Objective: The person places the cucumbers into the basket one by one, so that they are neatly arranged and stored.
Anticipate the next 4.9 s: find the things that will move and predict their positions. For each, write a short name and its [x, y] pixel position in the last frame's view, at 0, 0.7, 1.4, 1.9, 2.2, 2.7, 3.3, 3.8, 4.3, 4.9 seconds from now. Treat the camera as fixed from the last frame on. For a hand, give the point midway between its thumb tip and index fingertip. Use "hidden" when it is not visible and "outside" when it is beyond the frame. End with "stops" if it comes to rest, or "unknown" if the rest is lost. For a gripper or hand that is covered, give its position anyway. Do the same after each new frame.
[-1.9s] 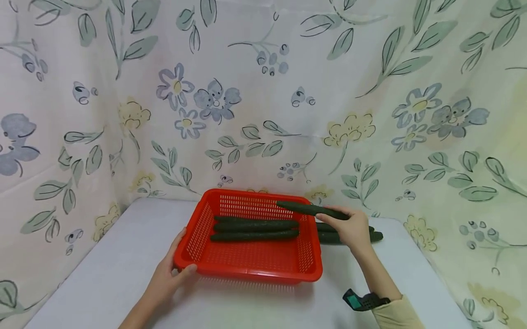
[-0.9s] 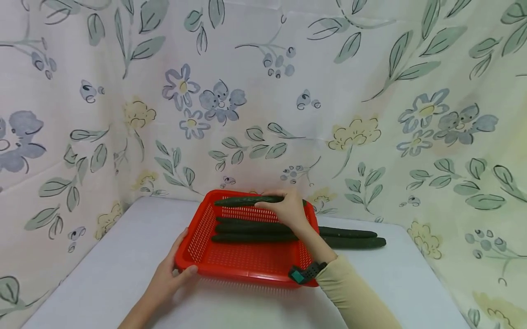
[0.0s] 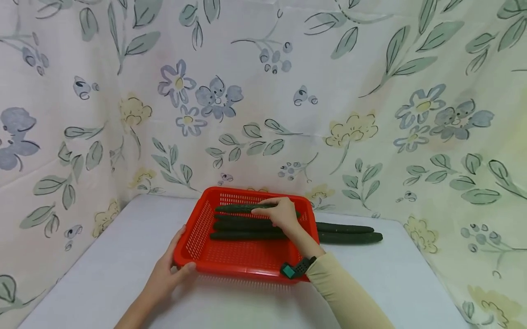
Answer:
dark green cucumber: [257, 209] [252, 265] stops
dark green cucumber: [341, 239] [341, 239] [341, 239] [341, 239] [341, 239] [341, 238] [347, 242] [347, 242] [349, 242] [354, 233]
right hand: [255, 207] [255, 206] [292, 200] [334, 222] [343, 230] [345, 238] [341, 244] [341, 244] [341, 244] [348, 235]

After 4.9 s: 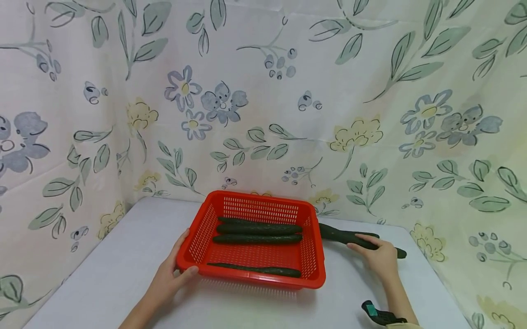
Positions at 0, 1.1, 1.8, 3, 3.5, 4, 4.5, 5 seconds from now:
dark green cucumber: [358, 239] [369, 227] [331, 214] [259, 200] [262, 210] [259, 218] stops
right hand: [353, 241] [364, 226] [328, 216] [256, 200] [257, 208] [258, 207] [274, 201] [330, 221]

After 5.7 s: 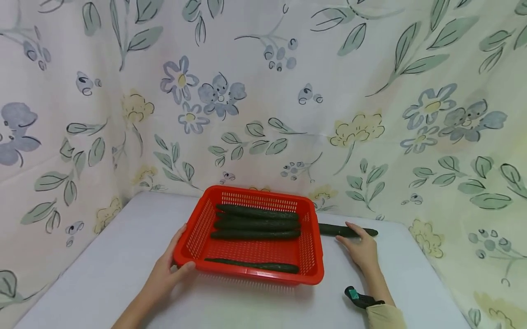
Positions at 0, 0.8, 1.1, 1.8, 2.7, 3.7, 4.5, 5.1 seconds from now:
dark green cucumber: [336, 230] [347, 238] [347, 238] [349, 239] [370, 213] [316, 193] [271, 186] [263, 200]
right hand: [343, 232] [339, 237] [340, 237] [341, 237] [366, 212] [312, 192] [265, 185] [257, 197]

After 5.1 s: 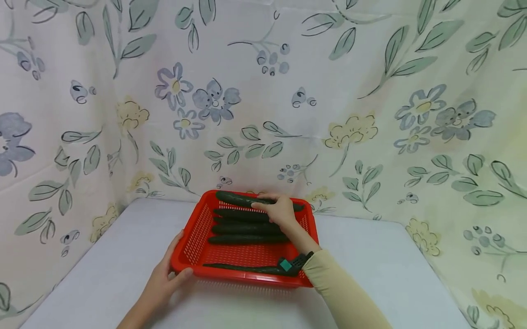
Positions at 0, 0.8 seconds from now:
dark green cucumber: [259, 203] [249, 256]

